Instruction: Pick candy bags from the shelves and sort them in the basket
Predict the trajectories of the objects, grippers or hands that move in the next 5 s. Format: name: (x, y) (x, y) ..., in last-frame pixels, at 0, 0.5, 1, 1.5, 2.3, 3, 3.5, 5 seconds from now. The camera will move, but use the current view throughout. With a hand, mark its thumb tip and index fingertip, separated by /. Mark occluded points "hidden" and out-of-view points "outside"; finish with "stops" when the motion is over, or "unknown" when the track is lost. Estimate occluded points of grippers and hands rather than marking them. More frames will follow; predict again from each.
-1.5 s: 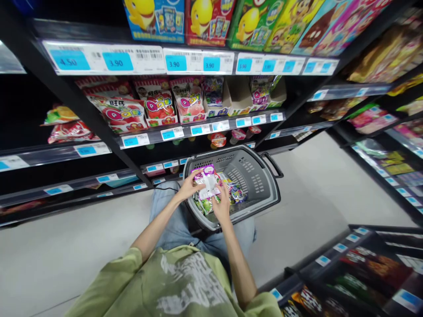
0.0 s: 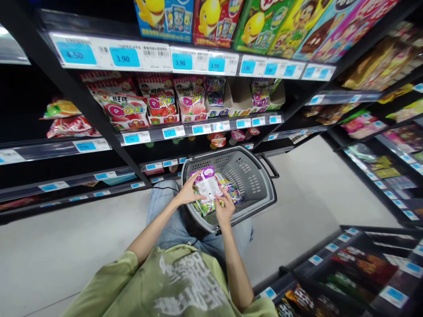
purple and white candy bag: (208, 184) (208, 183) (208, 182) (223, 181) (237, 184) (234, 183) stops
left hand: (206, 198)/(201, 171) (206, 195)/(196, 168) (207, 192)/(201, 166) (220, 190)/(224, 171) (227, 191)/(229, 179) (222, 194)/(227, 190) (268, 128)/(267, 125) (268, 110)/(267, 102)
right hand: (218, 198)/(214, 197) (212, 197)/(216, 187) (209, 197)/(213, 182) (218, 194)/(228, 176) (248, 183)/(246, 179) (229, 186)/(242, 178) (229, 188)/(242, 177) (227, 191)/(237, 177)

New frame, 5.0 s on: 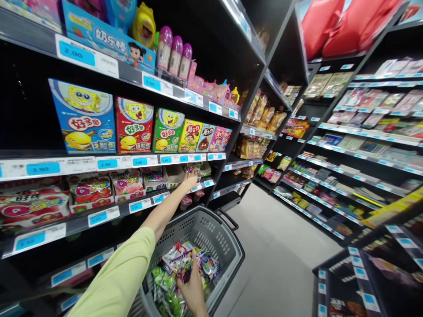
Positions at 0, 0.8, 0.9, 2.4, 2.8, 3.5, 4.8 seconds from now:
purple and white candy bag: (186, 268) (210, 194) (205, 179) (192, 171) (188, 171) (191, 173) (195, 172)
left hand: (200, 181)/(198, 176) (195, 187)/(195, 177) (195, 188)/(195, 178) (193, 187)/(196, 180) (194, 187)/(195, 182) (195, 188)/(198, 182) (195, 196)/(200, 192)
right hand: (182, 281)/(191, 253) (210, 196)/(217, 195) (205, 180)/(212, 179) (192, 167)/(200, 162) (196, 166)/(202, 161) (197, 176)/(195, 174) (222, 278)/(220, 272)

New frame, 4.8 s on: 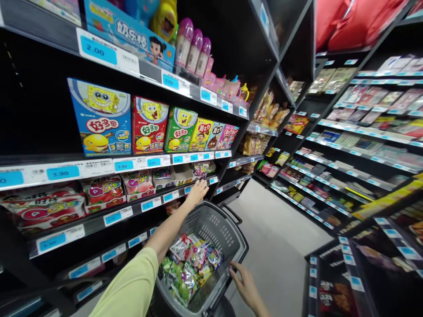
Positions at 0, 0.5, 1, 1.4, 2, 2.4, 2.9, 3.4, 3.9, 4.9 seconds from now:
left hand: (203, 194)/(208, 189) (190, 285)/(190, 281) (189, 282)/(188, 279) (177, 295)/(177, 292) (176, 297)/(175, 297) (178, 293)/(178, 295) (187, 287)/(186, 287) (189, 284)/(188, 285) (183, 289)/(183, 288) (183, 293)/(181, 295)
right hand: (231, 269)/(228, 263) (226, 271)/(221, 266) (225, 271)/(220, 265) (217, 285)/(211, 275) (216, 284)/(211, 275) (218, 280)/(214, 273) (223, 273)/(220, 269) (224, 272)/(222, 268) (219, 276)/(216, 272) (180, 274)/(182, 267)

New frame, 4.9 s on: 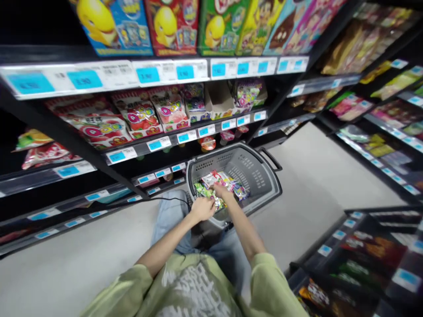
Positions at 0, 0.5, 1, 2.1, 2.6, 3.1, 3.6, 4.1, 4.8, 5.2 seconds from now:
green candy bag: hidden hidden hidden (213, 187) (211, 184) (209, 177) (208, 171) (214, 172) stops
left hand: (214, 206)/(212, 207) (215, 211)/(212, 210) (217, 215)/(213, 213) (213, 194)/(208, 179) (210, 198)/(207, 175) (205, 189)/(203, 167) (207, 184)/(196, 163) (207, 179)/(202, 167) (202, 178)/(202, 172) (202, 178)/(203, 175)

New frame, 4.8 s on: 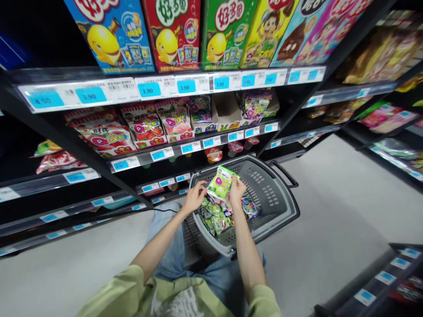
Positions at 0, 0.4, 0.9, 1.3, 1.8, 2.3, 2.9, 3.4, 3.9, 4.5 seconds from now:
left hand: (206, 190)/(207, 183) (206, 189)/(207, 187) (206, 189)/(208, 187) (206, 190)/(209, 187) (208, 189)/(209, 192) stops

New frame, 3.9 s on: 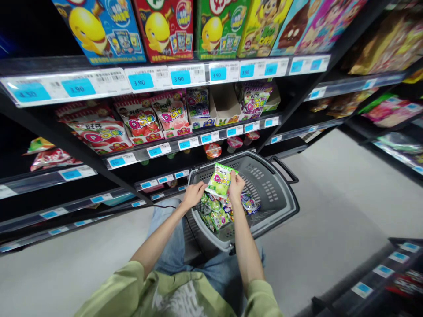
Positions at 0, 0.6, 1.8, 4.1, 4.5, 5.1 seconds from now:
green candy bag: (221, 180) (221, 181) hidden hidden (223, 187) (213, 175)
left hand: (206, 185)/(206, 191) (205, 186)/(206, 189) (206, 195)/(209, 198) (207, 194)/(210, 196) (212, 197)/(212, 195) (203, 183)/(202, 190)

